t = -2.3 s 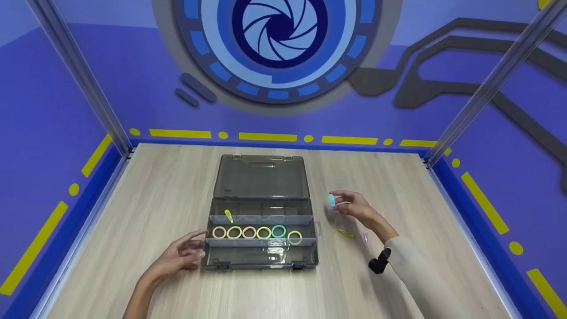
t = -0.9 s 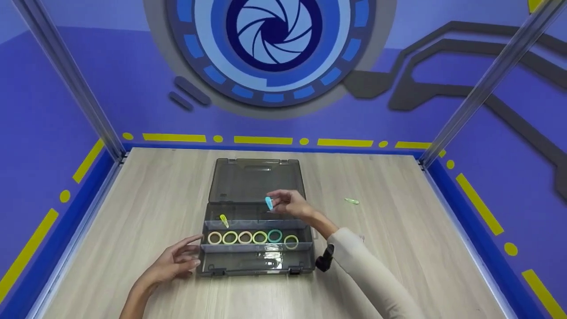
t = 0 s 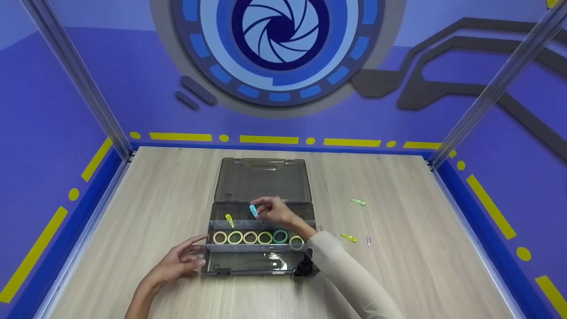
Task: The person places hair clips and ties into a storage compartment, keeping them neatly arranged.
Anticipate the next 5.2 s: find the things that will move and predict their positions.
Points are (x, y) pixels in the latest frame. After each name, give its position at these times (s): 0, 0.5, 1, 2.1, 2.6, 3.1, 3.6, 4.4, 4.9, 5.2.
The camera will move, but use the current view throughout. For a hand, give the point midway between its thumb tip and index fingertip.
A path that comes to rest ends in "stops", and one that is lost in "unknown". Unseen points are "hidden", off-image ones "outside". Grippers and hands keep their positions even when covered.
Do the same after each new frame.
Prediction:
light blue hair clip: (253, 211) (244, 214) (244, 217) stops
right hand: (258, 215) (251, 217) (253, 219) (259, 217) (275, 206) (294, 205) (315, 209) (367, 230) (373, 241) (372, 242)

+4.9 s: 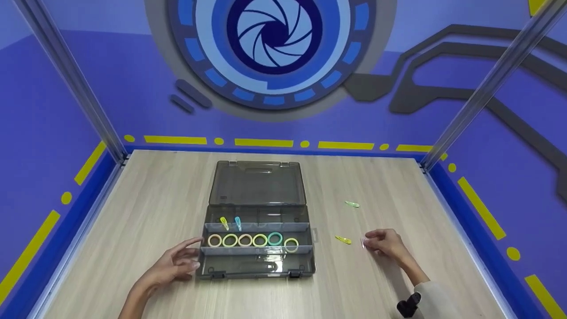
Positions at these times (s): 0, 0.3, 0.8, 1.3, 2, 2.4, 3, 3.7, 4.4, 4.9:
pink hair clip: (363, 243) (364, 244) (363, 243) (363, 240) (349, 228) (331, 216) (290, 208) (263, 208) (256, 218) (252, 220)
right hand: (367, 242) (366, 244) (366, 243) (366, 241) (353, 230) (334, 219) (293, 210) (267, 210) (263, 221) (259, 222)

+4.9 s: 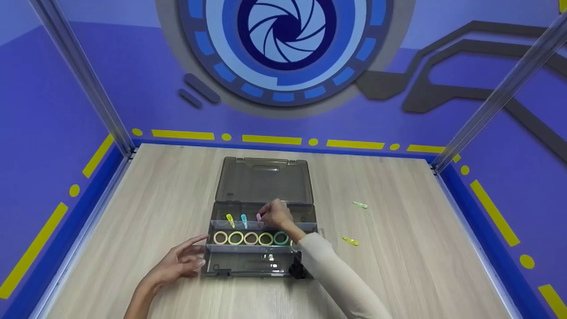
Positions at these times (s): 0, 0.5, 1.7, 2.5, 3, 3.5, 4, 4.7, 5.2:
right hand: (265, 220) (266, 220) (292, 208) (335, 227) (356, 234) (362, 241) (353, 246) (349, 248) (347, 247)

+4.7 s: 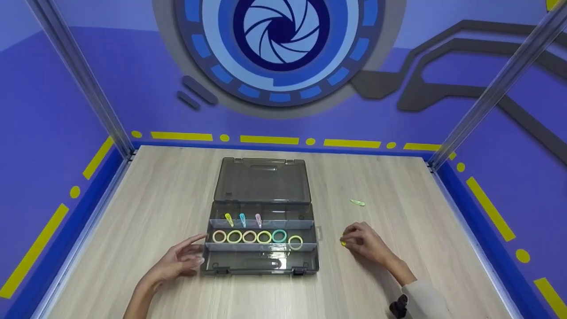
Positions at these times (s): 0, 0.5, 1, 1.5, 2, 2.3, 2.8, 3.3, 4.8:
yellow hair clip: (343, 242) (346, 236) (348, 231) (346, 223) (338, 213) (327, 209) (311, 203) (292, 199) (272, 216)
right hand: (346, 245) (344, 244) (351, 234) (349, 228) (341, 218) (331, 214) (315, 207) (295, 203) (279, 217)

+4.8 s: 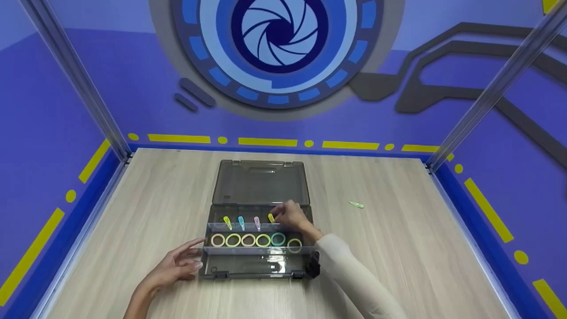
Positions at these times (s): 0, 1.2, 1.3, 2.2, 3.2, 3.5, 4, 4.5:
right hand: (278, 220) (281, 218) (280, 217) (317, 210) (362, 214) (362, 215) (357, 207) (355, 209)

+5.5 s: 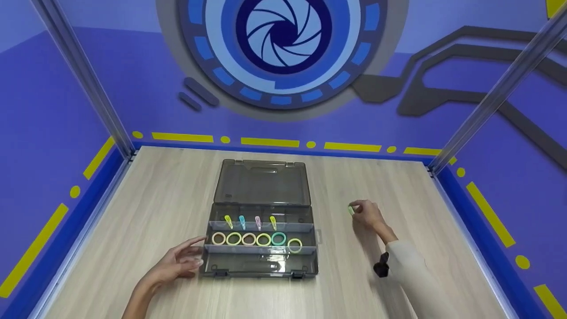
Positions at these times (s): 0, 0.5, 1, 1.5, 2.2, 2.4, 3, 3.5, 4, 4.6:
pale green hair clip: (351, 210) (342, 206) (325, 205) (309, 204) (292, 211) (290, 213) (287, 217) (288, 219) stops
right hand: (355, 214) (348, 210) (330, 208) (314, 207) (297, 213) (296, 215) (294, 220) (295, 220) (299, 223) (301, 211)

